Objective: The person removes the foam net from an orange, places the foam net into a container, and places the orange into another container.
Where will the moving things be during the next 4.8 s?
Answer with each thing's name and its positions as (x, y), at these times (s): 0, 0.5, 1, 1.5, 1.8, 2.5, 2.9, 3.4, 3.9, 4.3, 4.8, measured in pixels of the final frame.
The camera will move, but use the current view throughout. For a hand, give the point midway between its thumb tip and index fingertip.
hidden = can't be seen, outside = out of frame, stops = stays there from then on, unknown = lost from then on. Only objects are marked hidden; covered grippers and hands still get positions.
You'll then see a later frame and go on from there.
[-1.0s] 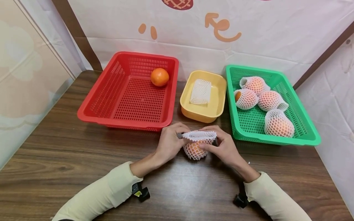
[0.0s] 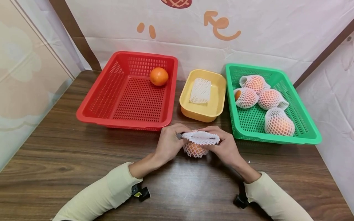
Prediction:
orange: (195, 146) (197, 146) (196, 146) (197, 148) (196, 148) (197, 149) (198, 149) (198, 149) (198, 148) (199, 145) (182, 120)
white foam net: (199, 141) (201, 140) (201, 139) (201, 137) (198, 135) (200, 133) (203, 131) (205, 126) (210, 120) (217, 102) (220, 79)
left hand: (185, 136) (190, 138) (188, 137) (190, 139) (188, 137) (188, 138) (192, 140) (194, 140) (195, 145) (194, 143) (178, 119)
right hand: (194, 139) (199, 136) (197, 137) (196, 137) (194, 139) (196, 137) (197, 136) (198, 133) (206, 127) (214, 111) (215, 88)

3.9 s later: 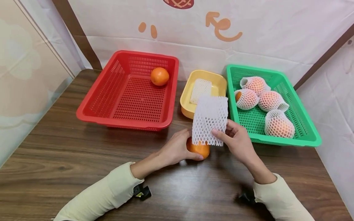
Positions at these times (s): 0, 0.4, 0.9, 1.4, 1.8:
orange: (199, 149) (199, 146) (183, 120) (157, 69) (147, 54)
white foam net: (210, 121) (218, 103) (221, 80) (211, 75) (206, 74)
left hand: (195, 145) (194, 143) (178, 119) (153, 66) (142, 49)
right hand: (206, 128) (215, 112) (216, 89) (207, 81) (204, 78)

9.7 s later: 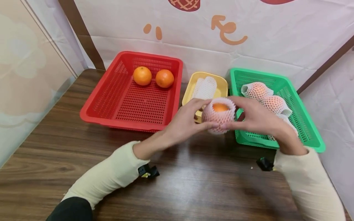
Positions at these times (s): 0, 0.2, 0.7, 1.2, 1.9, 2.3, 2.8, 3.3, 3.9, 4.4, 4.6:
orange: (219, 115) (209, 131) (199, 145) (196, 145) stops
white foam net: (218, 117) (209, 132) (199, 144) (198, 144) (199, 143) (198, 145) (200, 146) (198, 146) (199, 146) (198, 143) (199, 143)
left hand: (208, 113) (200, 126) (192, 138) (188, 139) (191, 138) (185, 140) (188, 141) (186, 141) (190, 144) (186, 140) (190, 143)
right hand: (214, 115) (202, 130) (193, 141) (193, 140) (196, 139) (194, 141) stops

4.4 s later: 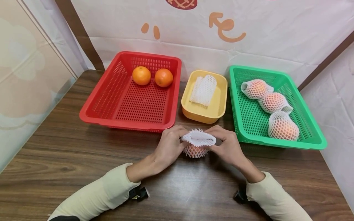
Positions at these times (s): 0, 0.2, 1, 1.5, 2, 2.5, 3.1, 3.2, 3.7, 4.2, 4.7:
orange: (195, 146) (197, 146) (197, 147) (196, 149) (197, 150) (196, 149) (197, 148) (197, 148) (198, 149) (188, 136) (163, 103)
white foam net: (197, 142) (198, 142) (199, 141) (199, 140) (200, 138) (205, 127) (215, 119) (217, 117) (217, 102) (214, 86) (207, 82)
left hand: (185, 139) (189, 142) (189, 142) (188, 142) (188, 142) (191, 140) (193, 145) (193, 146) (191, 145) (182, 134) (153, 101)
right hand: (194, 142) (196, 140) (196, 142) (195, 141) (198, 140) (199, 134) (211, 125) (212, 123) (212, 108) (212, 93) (204, 85)

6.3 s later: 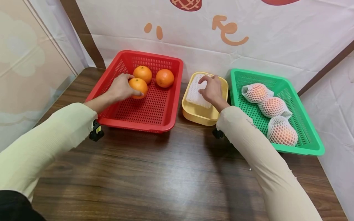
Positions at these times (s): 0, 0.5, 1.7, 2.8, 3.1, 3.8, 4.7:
left hand: (132, 86) (130, 86) (128, 87) (131, 75) (136, 75) (155, 99) (166, 107)
right hand: (192, 87) (187, 94) (186, 95) (201, 85) (213, 89) (248, 107) (270, 127)

